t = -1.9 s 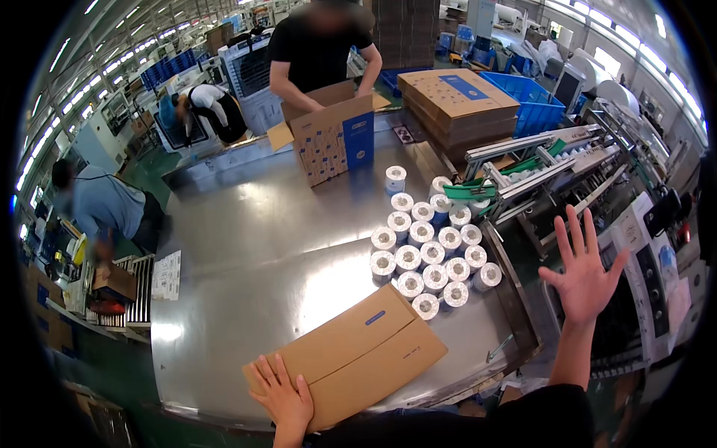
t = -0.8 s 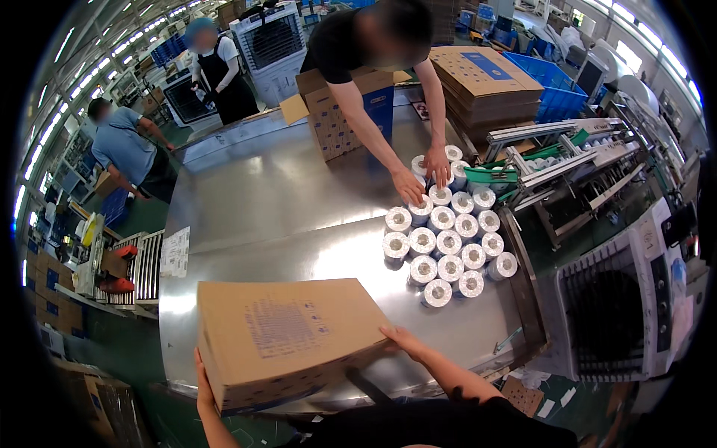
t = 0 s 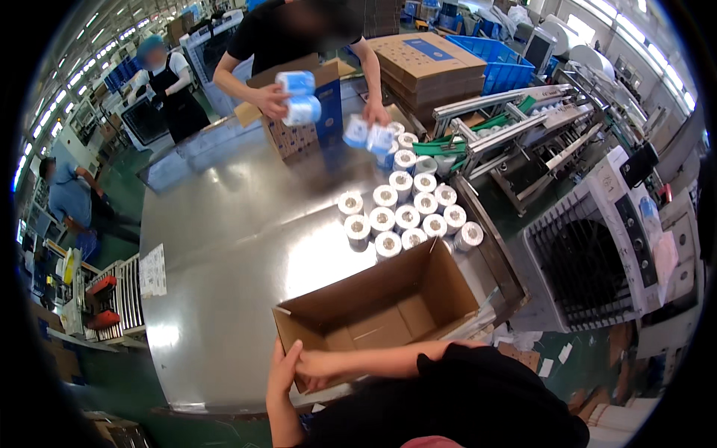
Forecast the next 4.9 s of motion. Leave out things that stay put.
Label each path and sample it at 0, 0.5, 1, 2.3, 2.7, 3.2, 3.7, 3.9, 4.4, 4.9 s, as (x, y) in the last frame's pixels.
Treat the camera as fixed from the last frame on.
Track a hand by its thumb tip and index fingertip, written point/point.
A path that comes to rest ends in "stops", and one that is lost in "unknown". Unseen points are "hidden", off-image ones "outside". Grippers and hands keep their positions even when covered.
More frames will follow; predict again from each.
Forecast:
brown cardboard carton with blue print: (375, 314) (372, 339) (372, 336) (376, 335) (373, 323) (378, 334) (382, 342) stops
left hand: (296, 343)/(293, 333) (278, 356)/(277, 349) (307, 371)/(282, 356) (315, 365)/(291, 348) (299, 320)/(295, 316) (316, 307)/(314, 292) (342, 301)/(343, 301) (341, 297)/(342, 297) (348, 300)/(349, 295) (349, 301)/(348, 297)
right hand: (288, 371)/(289, 362) (451, 306)/(453, 294) (445, 312)/(459, 306) (448, 322)/(449, 308) (428, 290)/(431, 272) (415, 283)/(417, 275) (413, 287)/(409, 279) (403, 291)/(405, 289) (391, 294)/(398, 296) (390, 294)/(398, 296)

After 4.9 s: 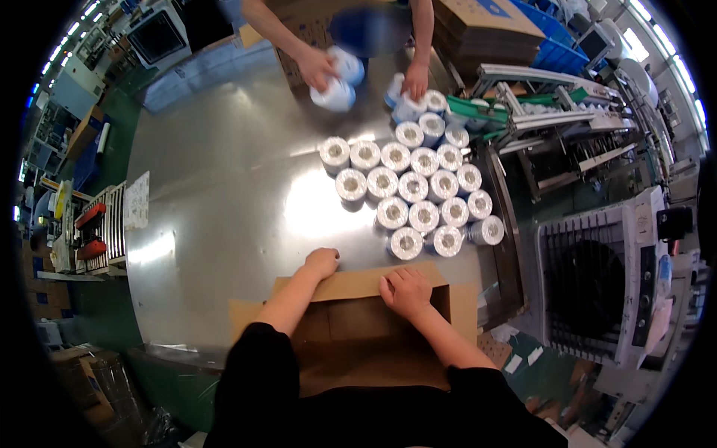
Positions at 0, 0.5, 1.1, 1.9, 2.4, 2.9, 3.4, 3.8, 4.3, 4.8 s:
brown cardboard carton with blue print: (361, 330) (336, 312) stops
pair of wrapped toilet rolls: (343, 170) (348, 168) (317, 158) (297, 310) (284, 317) stops
pair of wrapped toilet rolls: (450, 226) (451, 228) (454, 232) (337, 318) (317, 317) stops
pair of wrapped toilet rolls: (388, 198) (388, 198) (388, 198) (388, 198) (388, 198) (384, 205) (328, 284) (343, 291) (345, 311) (345, 311)
pair of wrapped toilet rolls: (414, 230) (414, 230) (414, 230) (414, 230) (414, 230) (411, 237) (488, 204) (364, 338) (375, 315) (378, 309)
left hand: (336, 265)/(336, 259) (345, 188)/(346, 168) (296, 169)/(288, 159) (298, 323)/(300, 311) (356, 210)/(357, 200) (389, 215)/(389, 202) (322, 270)/(333, 260) (355, 313)/(360, 299) (201, 154)/(224, 121) (197, 124)/(234, 106)
right hand: (384, 279)/(392, 284) (448, 235)/(466, 211) (452, 246)/(458, 219) (339, 331)/(334, 303) (384, 252)/(388, 237) (405, 250)/(422, 224) (490, 226)/(506, 205) (375, 350)/(359, 338) (346, 306)/(340, 277) (273, 239)/(247, 215)

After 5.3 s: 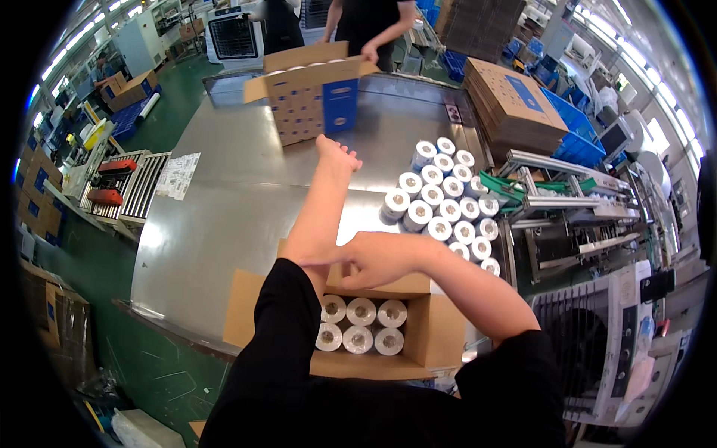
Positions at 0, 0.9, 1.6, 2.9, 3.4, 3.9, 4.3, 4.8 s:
brown cardboard carton with blue print: (353, 319) (351, 309) (347, 382) (344, 319) (343, 321) stops
pair of wrapped toilet rolls: hidden hidden hidden (428, 247) (428, 247) (428, 247) (425, 247) (432, 227)
pair of wrapped toilet rolls: hidden hidden hidden (464, 254) (464, 254) (464, 254) (442, 258) (448, 275)
left hand: (320, 136)/(337, 145) (326, 210)/(340, 206) (346, 138)/(346, 139) (333, 284)/(338, 277) (347, 296)/(350, 273) (391, 264)/(385, 252) (414, 259)/(426, 247) (430, 240)/(433, 231)
right hand: (358, 239)/(348, 228) (425, 317)/(441, 292) (342, 356)/(295, 329) (412, 323)/(420, 309) (417, 332)/(426, 308) (450, 301)/(452, 296) (436, 277)/(444, 254) (442, 288)/(453, 262)

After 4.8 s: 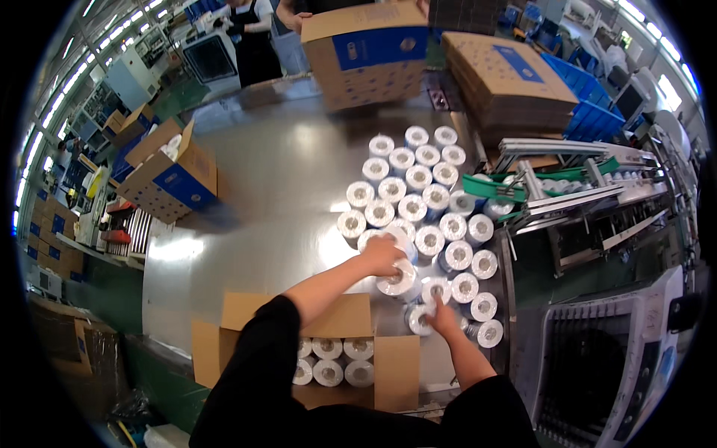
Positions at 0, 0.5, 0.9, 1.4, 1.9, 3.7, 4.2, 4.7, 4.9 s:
pair of wrapped toilet rolls: (394, 260) (255, 367) (252, 356) (246, 358) (246, 358) (246, 358) hidden hidden hidden
pair of wrapped toilet rolls: (428, 306) (343, 339) (274, 374) (276, 363) (276, 363) (276, 363) hidden hidden hidden
pair of wrapped toilet rolls: (360, 233) (360, 233) (360, 233) (360, 233) (363, 237) (287, 362) stops
pair of wrapped toilet rolls: (474, 297) (474, 297) (474, 297) (474, 297) (474, 308) (334, 362) (308, 364) stops
pair of wrapped toilet rolls: hidden hidden hidden (417, 265) (417, 265) (417, 265) (395, 275) (401, 280) (404, 275)
pair of wrapped toilet rolls: (488, 334) (488, 334) (488, 334) (488, 334) (488, 334) (488, 334) (479, 328) (472, 295) (470, 302)
left hand: (396, 274)/(401, 261) (254, 375)/(256, 362) (257, 360)/(270, 352) (307, 285)/(311, 267) (369, 249)/(366, 232) (308, 350)/(316, 337) (379, 282)/(396, 281) (388, 282)/(398, 280) (365, 281)/(376, 263)
right hand: (424, 319)/(437, 289) (362, 376)/(360, 333) (273, 383)/(264, 351) (291, 352)/(292, 345) (453, 321)/(470, 316) (311, 376)/(317, 368) (481, 321)/(492, 327) (459, 305)/(479, 290) (457, 307)/(475, 291)

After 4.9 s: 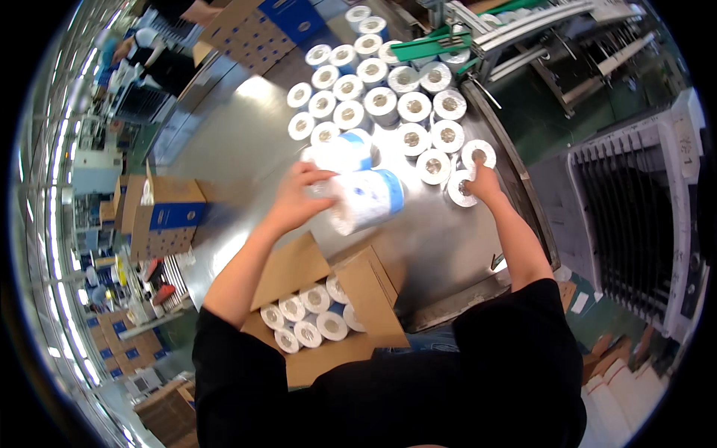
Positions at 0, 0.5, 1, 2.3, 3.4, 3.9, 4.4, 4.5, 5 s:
brown cardboard carton with blue print: (314, 311) (314, 311) (314, 311) (314, 311) (314, 311) (314, 311) (306, 305) (312, 300) (307, 289)
pair of wrapped toilet rolls: (356, 181) (269, 351) (257, 349) (259, 344) (259, 344) (259, 344) hidden hidden hidden
pair of wrapped toilet rolls: (470, 174) (295, 344) (263, 351) (254, 361) stops
pair of wrapped toilet rolls: (342, 144) (342, 144) (342, 144) (247, 369) (269, 372) (202, 422) stops
pair of wrapped toilet rolls: (423, 153) (423, 153) (423, 153) (460, 240) (354, 302) (338, 313) hidden hidden hidden
left hand: (327, 206)/(329, 183) (267, 357)/(269, 348) (259, 325)/(261, 318) (278, 322)/(283, 308) (327, 321)/(331, 312) (280, 344)/(270, 324) (283, 364)/(281, 357) (284, 353)/(284, 350) (257, 286)/(241, 276)
right hand: (460, 184)/(474, 160) (340, 336)/(315, 299) (295, 325)/(287, 308) (450, 243)/(474, 219) (361, 315)/(355, 297) (363, 301)/(371, 271) (332, 320)/(317, 293) (339, 306)/(319, 287) (342, 321)/(359, 276)

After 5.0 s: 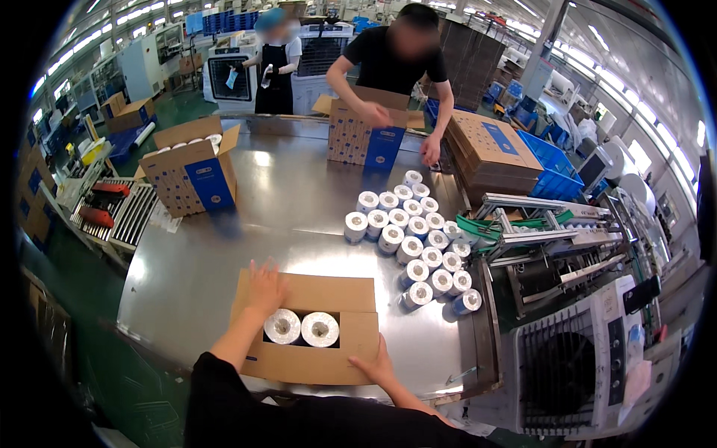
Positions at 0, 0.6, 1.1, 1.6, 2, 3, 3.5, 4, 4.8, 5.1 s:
brown cardboard carton with blue print: (305, 329) (311, 330) (292, 342) (230, 294) (187, 203) stops
flat cardboard carton with blue print: hidden hidden outside outside outside outside outside outside (342, 404) (382, 389)
left hand: (288, 293)/(281, 275) (280, 289)/(271, 270) (300, 365)/(284, 340) (278, 332)/(265, 302) (258, 254)/(255, 234) outside outside unknown
right hand: (352, 361)/(381, 334) (355, 361)/(373, 342) (333, 362)/(338, 348) (362, 379)/(357, 380) (373, 378)/(372, 375) (401, 409)/(399, 395) (412, 302)/(391, 294) (668, 294)/(680, 295) (451, 370)/(456, 364) (428, 374)/(437, 367)

